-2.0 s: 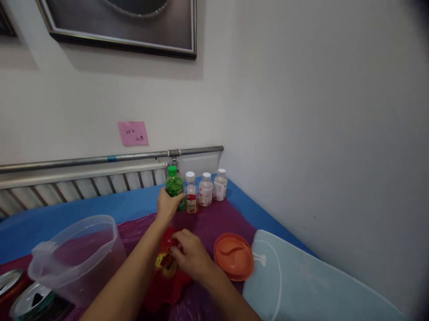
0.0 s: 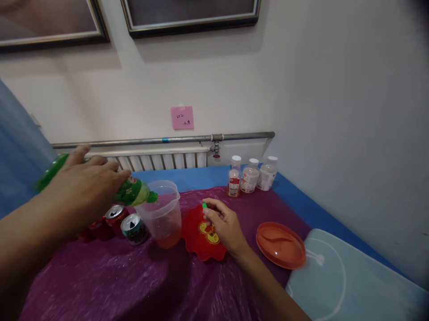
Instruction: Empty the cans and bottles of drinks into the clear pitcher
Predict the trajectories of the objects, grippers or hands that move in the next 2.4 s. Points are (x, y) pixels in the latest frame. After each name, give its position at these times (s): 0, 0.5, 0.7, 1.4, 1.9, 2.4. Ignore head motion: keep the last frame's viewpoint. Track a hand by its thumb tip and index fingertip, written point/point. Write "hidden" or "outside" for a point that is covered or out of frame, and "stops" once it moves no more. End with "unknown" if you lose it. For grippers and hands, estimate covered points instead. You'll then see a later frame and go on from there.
green plastic bottle: (114, 185) (113, 185) (114, 185) (118, 192) (151, 246) (157, 262)
green bottle cap: (204, 206) (204, 207) (204, 207) (204, 208) (207, 207) (192, 223)
left hand: (110, 185)/(128, 180) (108, 184)/(128, 180) (108, 182)/(127, 181) (117, 197)/(122, 180) (154, 259)/(146, 228) (162, 275)/(157, 241)
right hand: (205, 209)/(201, 203) (205, 209)/(201, 203) (205, 210)/(201, 204) (205, 211)/(202, 204) (208, 210)/(204, 199) (195, 231)/(186, 216)

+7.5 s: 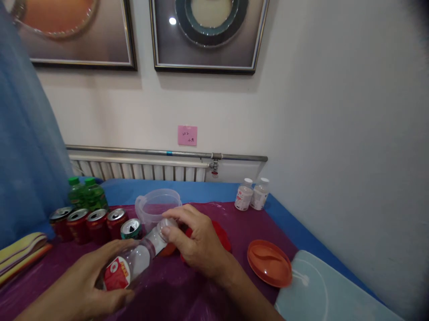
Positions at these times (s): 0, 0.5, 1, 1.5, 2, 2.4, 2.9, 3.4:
clear bottle with red label: (133, 261) (126, 203) (139, 191) (140, 192) (144, 223) (148, 250) (146, 260) (100, 178)
white cap of red-label bottle: (168, 227) (204, 214) (210, 213) (209, 215) (204, 210) (187, 222) (177, 237) (97, 144)
left hand: (131, 281)/(136, 245) (126, 212)/(127, 198) (128, 198)/(138, 193) (133, 195)/(139, 196) unknown
right hand: (164, 228)/(158, 219) (204, 211)/(200, 207) (209, 212)/(205, 209) (207, 213)/(203, 211) (202, 215)/(200, 206) (186, 238)/(180, 217) (171, 256)/(171, 224) (184, 238)/(179, 224)

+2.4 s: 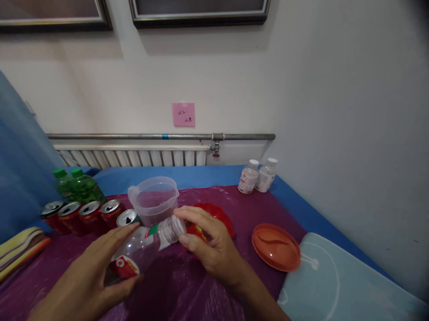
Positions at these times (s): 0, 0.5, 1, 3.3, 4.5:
clear bottle with red label: (139, 251) (135, 266) (66, 174) hidden (92, 188)
white cap of red-label bottle: (178, 225) (175, 238) (66, 130) hidden (94, 172)
white cap of floral bottle: (253, 162) (253, 162) (253, 162) (255, 164) (183, 256)
left hand: (133, 266)/(135, 226) (140, 293)/(143, 240) (82, 170)/(64, 157) unknown
right hand: (181, 238)/(172, 214) (163, 262)/(161, 222) (181, 233)/(175, 217) (244, 175)/(255, 168) (165, 251)/(165, 227)

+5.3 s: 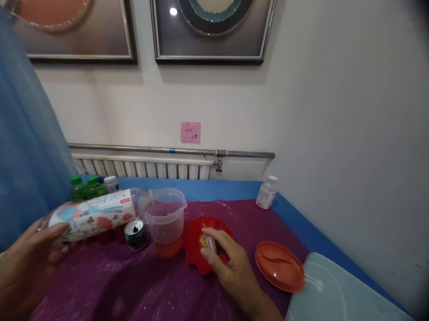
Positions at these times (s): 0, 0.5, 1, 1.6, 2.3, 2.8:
bottle with pink and blue floral label: hidden hidden (149, 182) (154, 185) (146, 236) (140, 273)
white cap of floral bottle: (210, 243) (222, 243) (225, 241) (227, 239) (202, 232) (190, 255)
right hand: (204, 248)/(199, 230) (215, 245)/(211, 231) (222, 240)/(217, 230) (223, 241)/(221, 230) (200, 243)/(198, 219) (189, 273)/(180, 240)

